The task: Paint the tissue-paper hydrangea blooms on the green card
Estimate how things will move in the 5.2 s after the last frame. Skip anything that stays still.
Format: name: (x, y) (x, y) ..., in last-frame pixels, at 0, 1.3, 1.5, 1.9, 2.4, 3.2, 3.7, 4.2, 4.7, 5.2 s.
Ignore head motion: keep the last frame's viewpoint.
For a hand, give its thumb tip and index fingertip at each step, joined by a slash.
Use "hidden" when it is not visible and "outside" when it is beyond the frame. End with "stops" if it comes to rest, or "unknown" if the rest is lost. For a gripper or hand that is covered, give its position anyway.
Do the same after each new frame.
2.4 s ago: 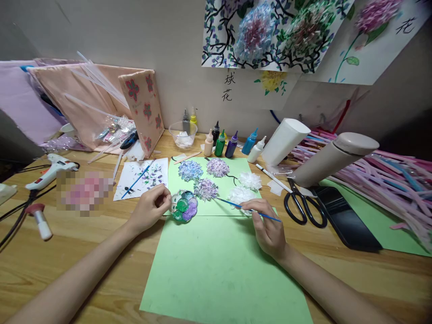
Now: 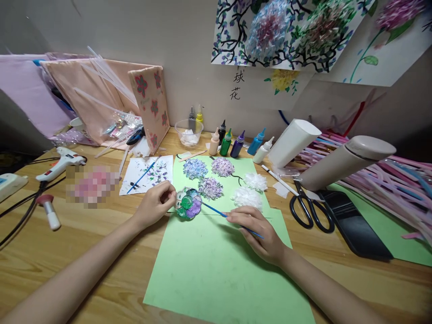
blue paintbrush: (229, 219) (227, 211) (228, 213) (224, 213) (228, 214) (228, 219) (239, 210) (238, 208) (237, 209) (241, 210)
right hand: (242, 228)/(228, 221) (239, 218)/(225, 212) (241, 220)/(227, 214) (234, 222)/(221, 213) (240, 223)/(226, 215) (239, 228)/(225, 221) (248, 213)/(237, 211) stops

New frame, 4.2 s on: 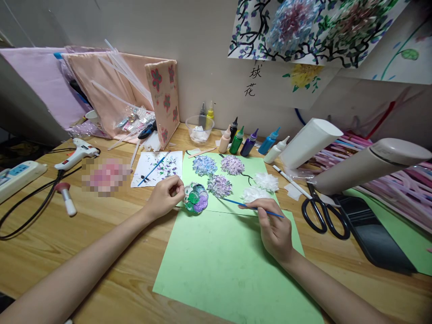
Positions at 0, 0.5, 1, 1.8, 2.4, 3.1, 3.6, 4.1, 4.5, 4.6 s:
blue paintbrush: (249, 207) (248, 208) (252, 209) (237, 218) (235, 220) (239, 211) (232, 207) (230, 207) (230, 208) (228, 205)
right hand: (259, 210)/(247, 208) (259, 213)/(247, 209) (261, 212)/(250, 208) (249, 226)/(236, 221) (246, 228)/(232, 222) (252, 216)/(238, 211) (242, 208)/(230, 208) (239, 208)/(228, 208) stops

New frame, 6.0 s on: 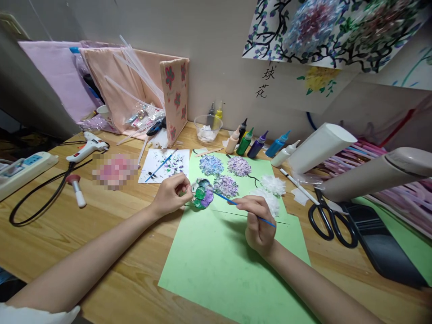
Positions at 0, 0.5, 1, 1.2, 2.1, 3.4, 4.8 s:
blue paintbrush: (242, 207) (269, 180) (266, 183) (265, 182) (265, 170) (349, 156) hidden
flower-shaped paint palette: (201, 194) (203, 199) (204, 199) (203, 200) (199, 202) (164, 181) (167, 181)
green card with tissue-paper hydrangeas: (234, 185) (234, 185) (234, 185) (234, 185) (234, 185) (234, 185) (245, 231)
left hand: (189, 189)/(187, 193) (190, 191)/(189, 195) (191, 191)/(189, 196) (190, 191)/(189, 197) (190, 188)/(186, 196) (154, 169)/(149, 176) (221, 265)/(236, 255)
right hand: (250, 213)/(238, 208) (282, 171)/(265, 179) (273, 176)/(258, 185) (274, 177)/(258, 182) (274, 168)/(262, 170) (377, 151)/(342, 159) unknown

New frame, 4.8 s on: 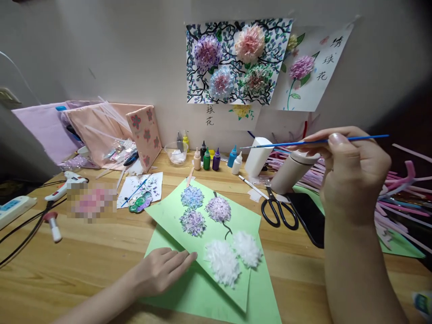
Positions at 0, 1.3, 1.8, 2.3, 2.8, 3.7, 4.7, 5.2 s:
blue paintbrush: (314, 142) (320, 139) (316, 139) (320, 137) (365, 131) (265, 162) (164, 208) (157, 213)
green card with tissue-paper hydrangeas: (208, 234) (192, 219) (196, 216) (208, 202) (211, 205) (213, 200) (208, 198) (208, 198)
left hand: (182, 264)/(194, 254) (168, 196)/(181, 195) (174, 187)/(187, 191) (200, 173)/(208, 175) (287, 275)/(271, 231) (188, 226)/(186, 227) (124, 190)/(125, 197) (134, 194)/(137, 196)
right hand: (329, 136)/(309, 141) (335, 134)/(313, 139) (330, 133)/(310, 139) (337, 133)/(315, 136) (381, 127)/(354, 134) (277, 155)/(262, 160) (169, 214)/(159, 212) (162, 219)/(153, 217)

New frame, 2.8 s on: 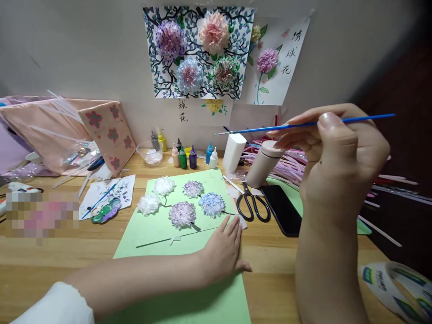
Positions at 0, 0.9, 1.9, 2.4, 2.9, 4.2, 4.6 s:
blue paintbrush: (304, 125) (224, 160) (124, 218) (120, 224) (123, 223) (131, 216) (209, 224)
flower-shaped paint palette: (106, 211) (106, 211) (106, 211) (106, 211) (106, 215) (101, 213) (135, 232)
left hand: (256, 271)/(244, 227) (158, 233)/(157, 235) (81, 201)/(85, 209) (97, 204)/(103, 205) (97, 207)/(102, 207) (95, 203)/(100, 203) (130, 221)/(132, 221)
right hand: (317, 121)/(293, 128) (234, 153)/(222, 159) (131, 224)/(118, 223) (125, 230)/(114, 229) (128, 227)/(118, 227) (140, 219)/(127, 218) (222, 225)/(210, 226)

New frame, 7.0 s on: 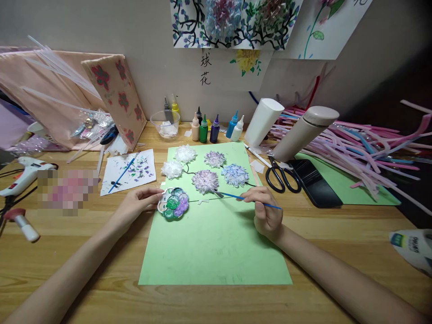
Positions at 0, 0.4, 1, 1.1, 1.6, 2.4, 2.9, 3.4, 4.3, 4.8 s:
blue paintbrush: (248, 200) (248, 198) (251, 199) (254, 198) (221, 206) (212, 204) (228, 201) (250, 192) (250, 191) (255, 192)
flower-shaped paint palette: (173, 204) (173, 204) (174, 205) (175, 202) (176, 195) stops
right hand: (256, 202)/(244, 202) (255, 199)/(244, 200) (262, 200)/(250, 201) (267, 203)/(254, 201) (230, 215)/(217, 210) (225, 210)/(210, 204) (239, 206)/(224, 201) (261, 192)/(248, 196) (260, 190)/(248, 194) (267, 192)/(255, 197)

